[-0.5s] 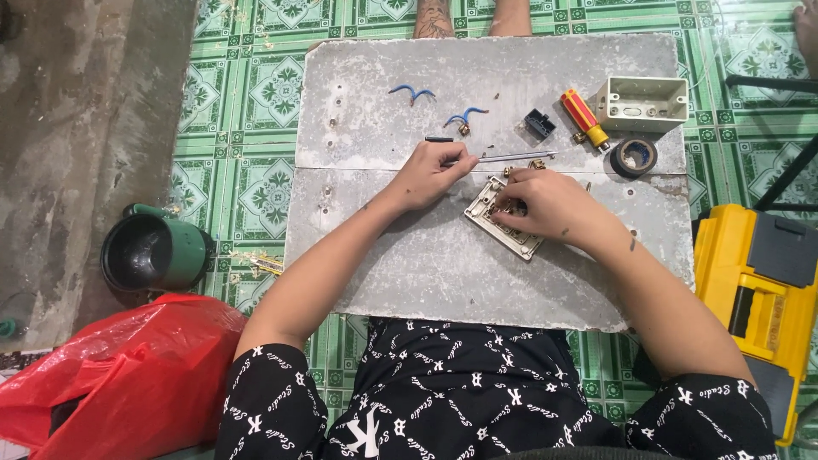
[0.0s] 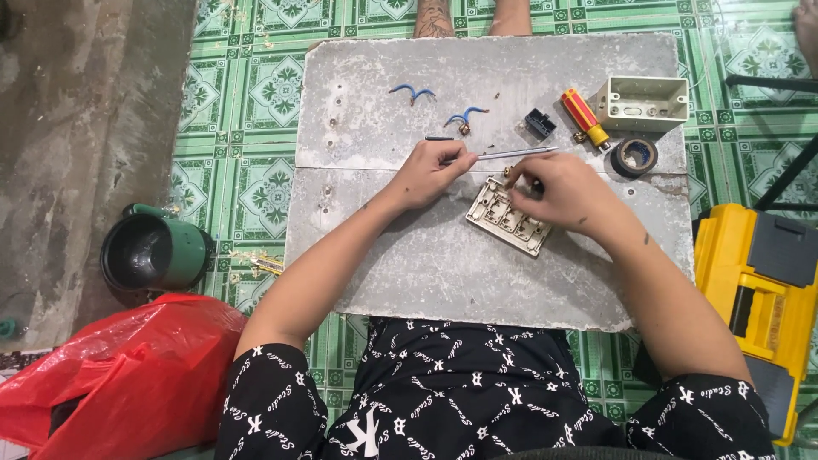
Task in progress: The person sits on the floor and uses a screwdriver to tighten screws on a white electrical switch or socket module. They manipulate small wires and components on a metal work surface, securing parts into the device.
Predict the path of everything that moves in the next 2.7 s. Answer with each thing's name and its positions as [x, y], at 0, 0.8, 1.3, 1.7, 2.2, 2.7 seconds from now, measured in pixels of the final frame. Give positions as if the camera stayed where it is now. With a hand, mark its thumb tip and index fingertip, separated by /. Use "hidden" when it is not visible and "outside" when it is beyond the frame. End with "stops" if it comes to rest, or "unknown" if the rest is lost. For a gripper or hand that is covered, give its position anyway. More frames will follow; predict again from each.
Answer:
right hand: [514, 200]/[518, 185] [533, 185]/[529, 174] [518, 203]/[517, 187] [515, 193]/[518, 182] [512, 202]/[506, 195] [507, 201]/[501, 195]

